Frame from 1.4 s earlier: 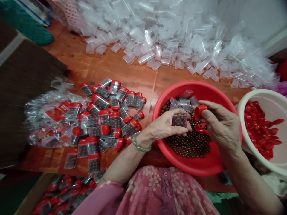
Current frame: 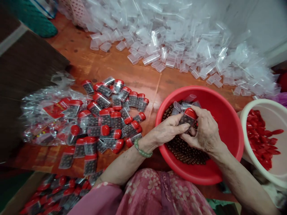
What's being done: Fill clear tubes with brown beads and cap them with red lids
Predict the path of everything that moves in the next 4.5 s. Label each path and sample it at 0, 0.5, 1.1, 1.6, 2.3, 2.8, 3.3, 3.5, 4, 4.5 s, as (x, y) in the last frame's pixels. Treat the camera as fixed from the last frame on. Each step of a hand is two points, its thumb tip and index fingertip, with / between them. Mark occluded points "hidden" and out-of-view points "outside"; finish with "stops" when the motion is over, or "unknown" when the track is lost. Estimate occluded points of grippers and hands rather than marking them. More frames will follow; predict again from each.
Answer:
clear tube of brown beads: (187, 121) (189, 121) (194, 114) (189, 118) (199, 120) (193, 121) (193, 120) (193, 120) (189, 119) (189, 123)
red lid: (191, 113) (192, 112) (200, 104) (192, 108) (206, 110) (198, 111) (197, 110) (196, 110) (193, 111) (193, 112)
left hand: (197, 127)/(194, 128) (190, 116)/(194, 116) (181, 110)/(183, 105) (192, 120)/(195, 117) (185, 114)/(187, 110) (188, 122)/(194, 116) (192, 127)/(196, 117) (196, 131)/(196, 119) (192, 127)/(193, 120) (185, 123)/(192, 118)
right hand: (181, 128)/(189, 106) (182, 125)/(194, 103) (182, 122)/(195, 99) (180, 128)/(191, 100) (184, 126)/(203, 105) (183, 128)/(199, 103) (184, 128)/(198, 102) (185, 127)/(198, 101) (181, 128)/(194, 102) (179, 134)/(193, 104)

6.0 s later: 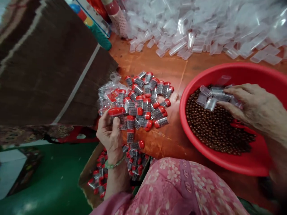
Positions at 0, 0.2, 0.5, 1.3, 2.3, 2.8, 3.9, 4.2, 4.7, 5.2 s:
clear tube of brown beads: (211, 104) (211, 104) (211, 104) (209, 111) (196, 118) (214, 105) (221, 112) (223, 107) (216, 108) (232, 119)
red lid: hidden hidden hidden hidden hidden hidden (238, 120) (234, 121) (231, 116) (252, 109)
right hand: (218, 104)/(217, 94) (224, 100)/(224, 94) (215, 109)/(214, 102) (207, 114)/(204, 113) (196, 124)/(192, 120) (216, 112)/(199, 106) (245, 122)/(238, 121) (241, 125)/(236, 126) (238, 122)/(231, 120) (247, 110)/(248, 108)

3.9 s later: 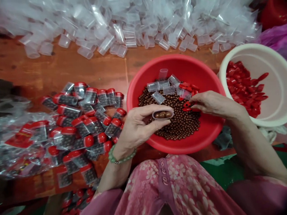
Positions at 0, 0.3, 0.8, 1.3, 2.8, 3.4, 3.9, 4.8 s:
clear tube of brown beads: (162, 115) (163, 108) (160, 110) (173, 118) (170, 120) (164, 119) (165, 116) (158, 117)
red lid: (187, 106) (186, 107) (182, 104) (184, 103) (182, 102) (176, 111) (175, 105) (163, 105)
left hand: (170, 116)/(172, 109) (170, 114)/(171, 106) (168, 110)/(165, 107) (188, 121)/(181, 113) (184, 121)/(180, 119) (183, 120)/(176, 120) (180, 120)/(176, 117) (172, 117)/(171, 122)
right hand: (191, 106)/(187, 107) (191, 108)/(189, 110) (188, 107)/(184, 107) (181, 106)/(181, 103) (182, 99)/(180, 91) (180, 112)/(171, 109) (179, 105)/(173, 101) (163, 125)/(160, 101)

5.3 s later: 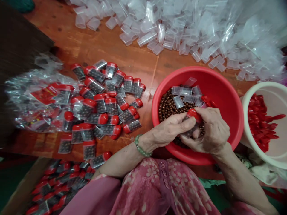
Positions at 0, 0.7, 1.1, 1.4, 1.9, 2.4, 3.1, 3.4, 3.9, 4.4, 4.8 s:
clear tube of brown beads: (189, 124) (202, 116) (189, 117) (191, 116) (148, 104) hidden hidden hidden hidden hidden hidden
red lid: (194, 115) (211, 105) (194, 106) (197, 106) (150, 91) hidden hidden hidden hidden hidden hidden
clear tube of brown beads: (178, 102) (178, 102) (178, 102) (178, 102) (178, 102) (178, 102) (179, 117) (184, 136) (186, 126) (188, 118) (185, 113)
red lid: hidden hidden hidden hidden hidden hidden hidden hidden hidden (222, 119) (212, 112)
left hand: (199, 118)/(197, 133) (176, 93)/(188, 101) (185, 106)/(197, 106) (188, 102)/(201, 116) (150, 101)/(156, 103) unknown
right hand: (179, 129)/(192, 109) (191, 120)/(212, 97) (180, 123)/(192, 101) (183, 120)/(195, 100) (190, 124)/(197, 97) (188, 111)/(186, 106) (176, 121)/(179, 119) (177, 132)/(181, 132) (177, 120)/(180, 123) (195, 113)/(190, 111) (208, 118)/(204, 118)

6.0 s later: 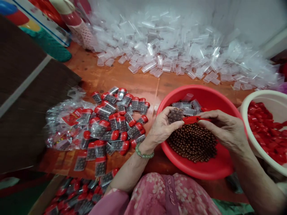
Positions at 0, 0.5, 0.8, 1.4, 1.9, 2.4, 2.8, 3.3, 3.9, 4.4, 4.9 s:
clear tube of brown beads: (175, 115) (173, 117) (175, 117) (176, 113) (178, 118) (180, 118) (181, 119) (181, 118) (178, 118) (179, 119) (191, 113)
red lid: (191, 120) (198, 127) (197, 126) (194, 123) (190, 118) (194, 110) (183, 113) (183, 109) (174, 109) (172, 110) (189, 103)
left hand: (189, 124)/(180, 113) (187, 125)/(179, 114) (189, 125)/(181, 115) (185, 121)/(184, 113) (172, 106)/(187, 114) (186, 123)/(190, 118) (189, 123)/(190, 121) (190, 121)/(191, 119) (186, 117)/(186, 121) (186, 118)/(193, 117) (177, 108)/(184, 107)
right hand: (198, 122)/(197, 120) (196, 126)/(201, 117) (196, 120)/(193, 111) (191, 125)/(193, 110) (192, 117)/(186, 103) (196, 111)/(189, 102) (189, 113)/(182, 105) (189, 111)/(183, 103) (183, 117)/(179, 105) (175, 126)/(179, 103) (183, 117)/(193, 95)

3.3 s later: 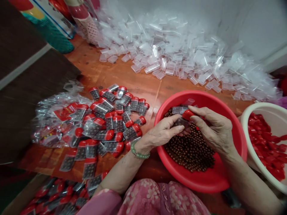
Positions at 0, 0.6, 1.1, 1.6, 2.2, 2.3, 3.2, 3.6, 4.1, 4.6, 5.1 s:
clear tube of brown beads: (182, 124) (179, 123) (180, 125) (192, 119) (188, 119) (188, 118) (188, 123) (188, 125) (186, 125) stops
red lid: (188, 115) (184, 116) (183, 117) (199, 109) (192, 109) (192, 109) (193, 114) (191, 117) (188, 117) (186, 115) (188, 118)
left hand: (192, 127)/(193, 125) (188, 124)/(187, 127) (188, 124)/(195, 124) (180, 113)/(186, 113) (183, 119)/(188, 111) (185, 122)/(190, 112) (193, 130)/(188, 121) (194, 132)/(190, 124) (195, 132)/(191, 125) (194, 129)/(190, 123) (192, 132)/(193, 126)
right hand: (191, 117)/(186, 108) (184, 122)/(182, 110) (175, 131)/(182, 108) (183, 123)/(197, 101) (182, 123)/(194, 100) (181, 124)/(192, 100) (214, 133)/(220, 98) (179, 138)/(193, 110) (179, 130)/(185, 109) (179, 130)/(183, 109) (178, 132)/(185, 112)

